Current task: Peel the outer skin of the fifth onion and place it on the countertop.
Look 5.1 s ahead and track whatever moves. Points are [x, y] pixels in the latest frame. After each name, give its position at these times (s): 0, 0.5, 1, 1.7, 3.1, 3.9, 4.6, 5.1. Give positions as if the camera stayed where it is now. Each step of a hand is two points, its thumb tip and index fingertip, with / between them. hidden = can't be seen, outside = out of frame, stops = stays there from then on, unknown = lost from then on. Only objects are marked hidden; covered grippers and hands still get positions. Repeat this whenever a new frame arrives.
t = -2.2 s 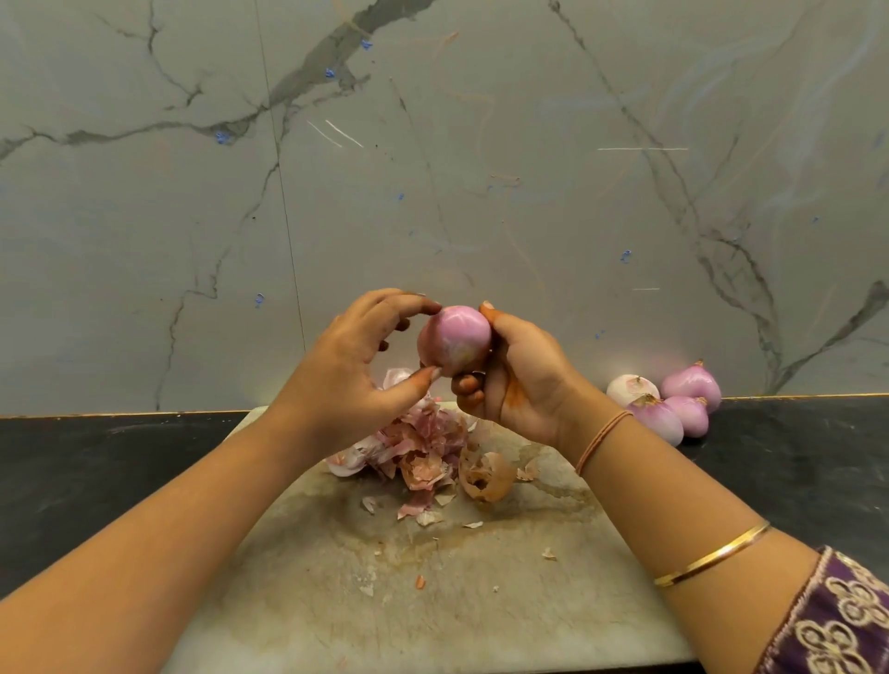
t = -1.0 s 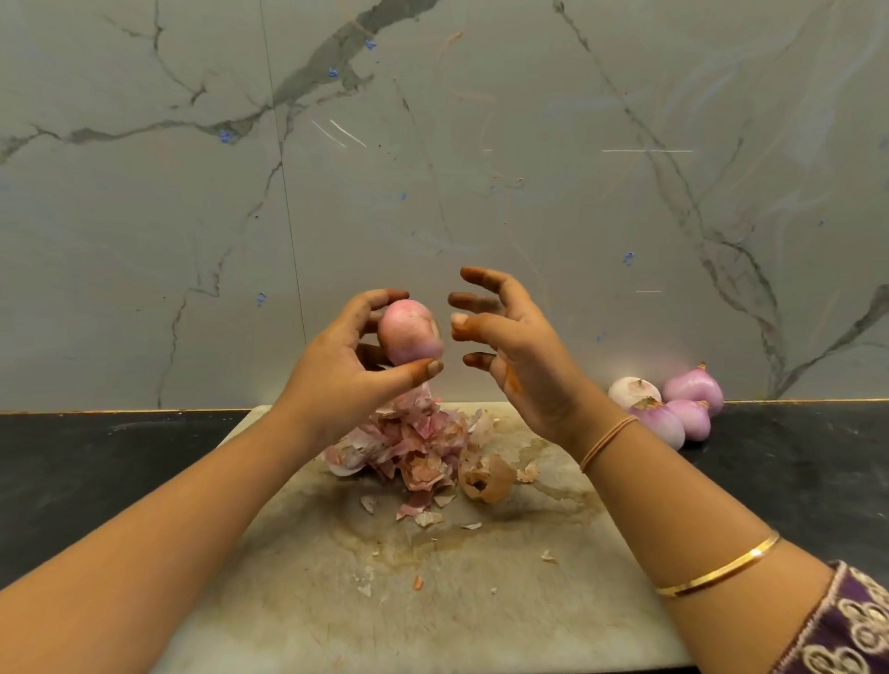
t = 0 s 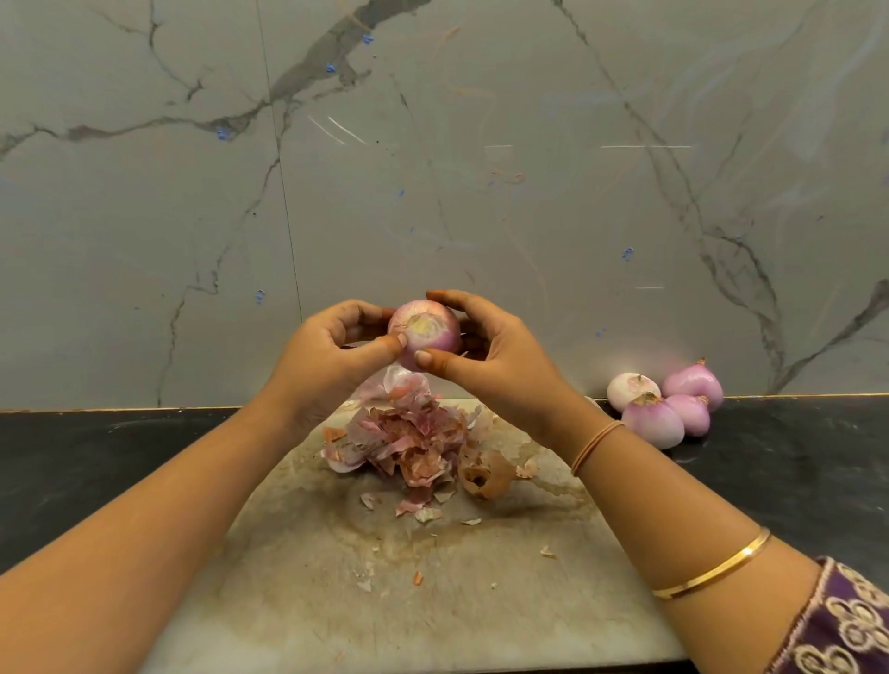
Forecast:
partly peeled red onion: [424, 333] [420, 342] [429, 335] [433, 324] [435, 337] [448, 333] stops
left hand: [405, 334]/[407, 320] [380, 326]/[402, 326] [392, 315]/[404, 313] [375, 329]/[374, 329] [398, 318]/[402, 333] [434, 353]/[432, 299] [434, 355]/[430, 324] [429, 342]/[428, 327]
right hand: [412, 356]/[422, 293] [409, 360]/[420, 296] [412, 354]/[431, 296] [437, 321]/[432, 305] [434, 329]/[436, 312] [464, 296]/[431, 338] [464, 297]/[430, 359] [454, 300]/[435, 351]

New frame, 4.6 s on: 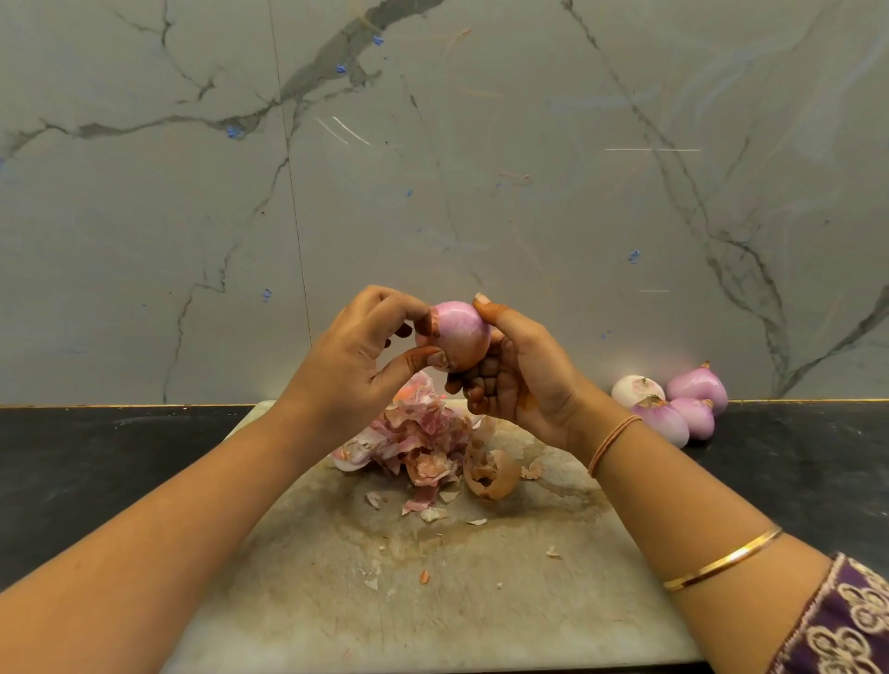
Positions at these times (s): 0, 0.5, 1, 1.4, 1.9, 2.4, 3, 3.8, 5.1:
partly peeled red onion: [454, 336] [457, 339] [472, 326] [477, 326] [452, 334] [455, 338] [461, 338] [445, 354] [475, 355]
left hand: [441, 354]/[437, 324] [436, 342]/[436, 327] [430, 357]/[442, 353] [413, 342]/[432, 329] [457, 372]/[443, 304] [459, 368]/[440, 329] [444, 344]/[426, 342] [406, 344]/[422, 340] [452, 378]/[465, 332]
right hand: [471, 297]/[436, 359] [461, 301]/[441, 351] [487, 287]/[449, 352] [496, 279]/[446, 357] [473, 285]/[425, 328] [469, 298]/[432, 323] [473, 301]/[446, 327] [457, 320]/[430, 329] [479, 312]/[458, 341]

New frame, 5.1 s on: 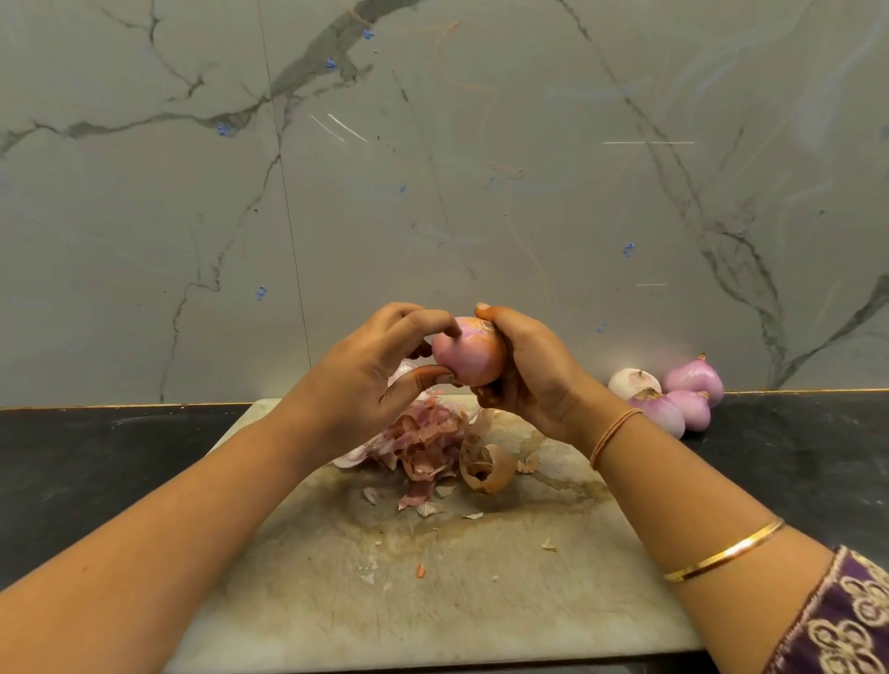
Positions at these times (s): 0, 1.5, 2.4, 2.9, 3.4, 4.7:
partly peeled red onion: [469, 350] [451, 338] [465, 325] [465, 345] [468, 344] [481, 320]
left hand: [447, 374]/[459, 327] [419, 326]/[423, 318] [383, 343]/[384, 344] [453, 373]/[457, 316] [448, 371]/[447, 335] [394, 349]/[405, 344]
right hand: [474, 307]/[453, 336] [451, 312]/[443, 314] [482, 300]/[452, 308] [474, 299]/[451, 328] [475, 300]/[451, 329] [496, 292]/[460, 308]

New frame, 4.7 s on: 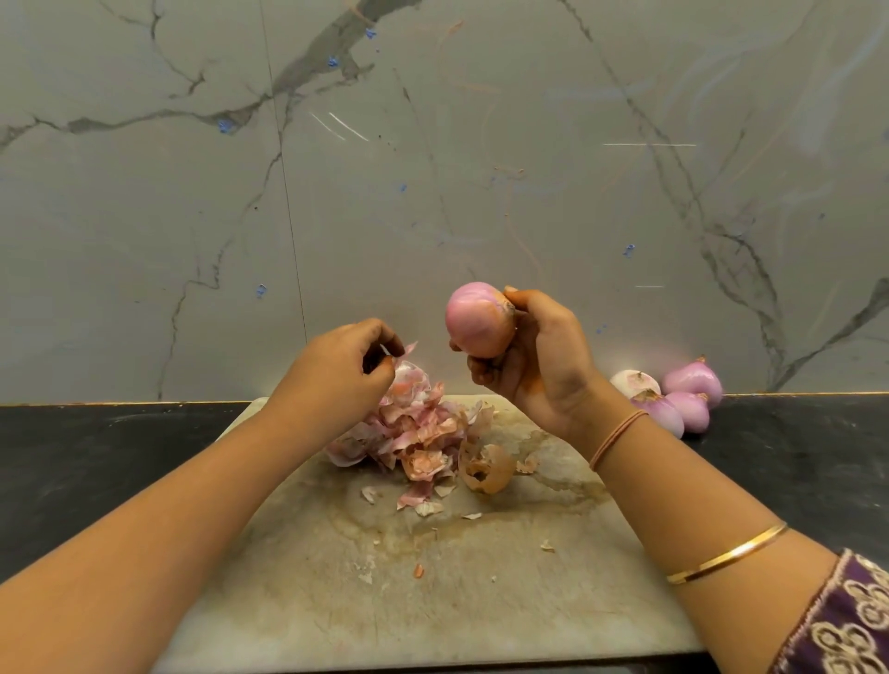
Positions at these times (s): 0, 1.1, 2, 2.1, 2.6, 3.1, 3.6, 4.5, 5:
partly peeled red onion: [481, 320] [459, 342] [448, 341] [447, 343] [467, 338] [465, 345] [477, 325] [440, 340] [441, 340]
left hand: [394, 348]/[404, 344] [449, 374]/[432, 323] [420, 337]/[407, 314] [419, 338]/[410, 317] [448, 363]/[450, 311] [442, 367]/[442, 352] [436, 366]/[428, 359] [434, 371]/[427, 312] [427, 367]/[421, 327]
right hand: [497, 292]/[460, 308] [467, 304]/[443, 328] [452, 321]/[445, 321] [445, 324]/[443, 322] [475, 303]/[441, 330] [469, 309]/[434, 345] [479, 299]/[446, 331] [431, 352]/[435, 305] [429, 348]/[439, 298]

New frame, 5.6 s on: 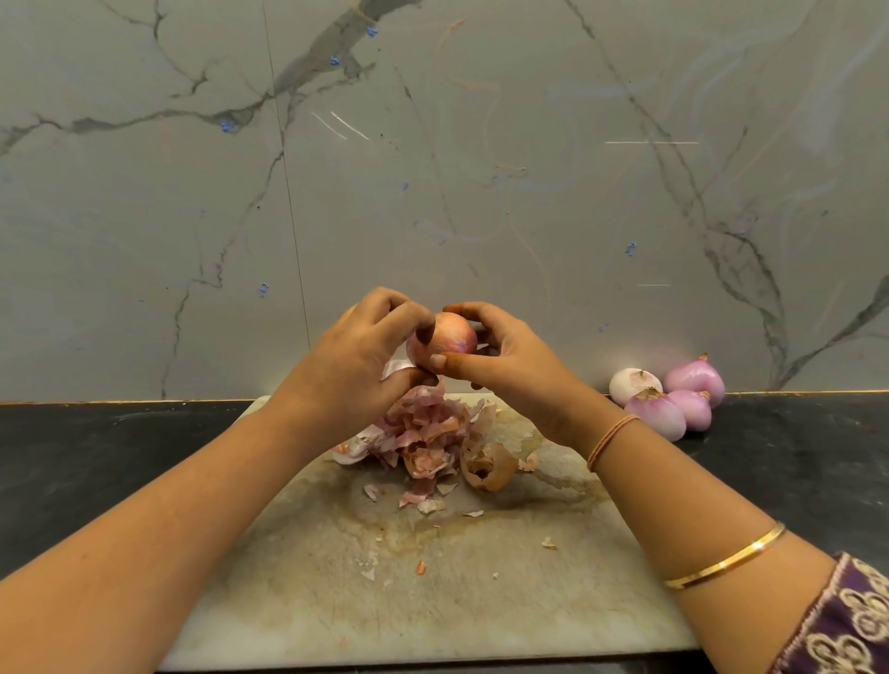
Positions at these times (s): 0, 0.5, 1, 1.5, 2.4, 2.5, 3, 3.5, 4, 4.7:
partly peeled red onion: [442, 345] [442, 345] [442, 349] [459, 347] [462, 350] [462, 350] [486, 318] [462, 343] [464, 339] [486, 318]
left hand: [431, 371]/[437, 327] [435, 374]/[442, 316] [425, 373]/[434, 337] [436, 358]/[433, 320] [435, 344]/[444, 336] [431, 348]/[443, 341] [436, 376]/[455, 366] [442, 368]/[446, 321] [445, 363]/[438, 311] [432, 375]/[452, 368]
right hand: [427, 353]/[437, 303] [424, 354]/[435, 303] [427, 348]/[436, 312] [450, 321]/[452, 313] [466, 324]/[444, 321] [466, 324]/[444, 322] [500, 302]/[475, 307] [480, 323]/[447, 325] [475, 319]/[447, 325] [497, 294]/[464, 309]

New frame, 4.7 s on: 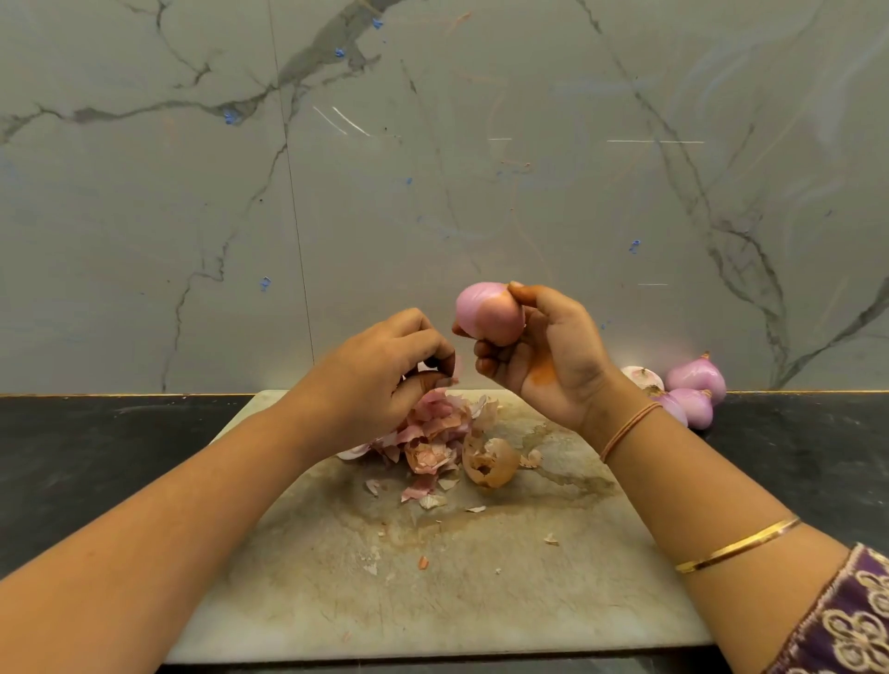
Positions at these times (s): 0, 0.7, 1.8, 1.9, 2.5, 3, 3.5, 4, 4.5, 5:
partly peeled red onion: [489, 314] [453, 330] [481, 318] [481, 318] [458, 328] [459, 327] [460, 331] [486, 317] [457, 329] [446, 339]
left hand: [435, 370]/[454, 364] [439, 357]/[436, 304] [427, 356]/[428, 343] [419, 356]/[427, 344] [441, 358]/[442, 305] [415, 352]/[446, 321] [417, 353]/[450, 323] [417, 352]/[434, 343] [428, 319]/[430, 294] [428, 328]/[432, 301]
right hand: [501, 290]/[466, 305] [464, 320]/[442, 305] [490, 290]/[466, 323] [491, 287]/[467, 325] [478, 289]/[453, 319] [469, 302]/[452, 309] [471, 302]/[447, 316] [493, 288]/[457, 317] [440, 339]/[457, 296] [426, 370]/[431, 291]

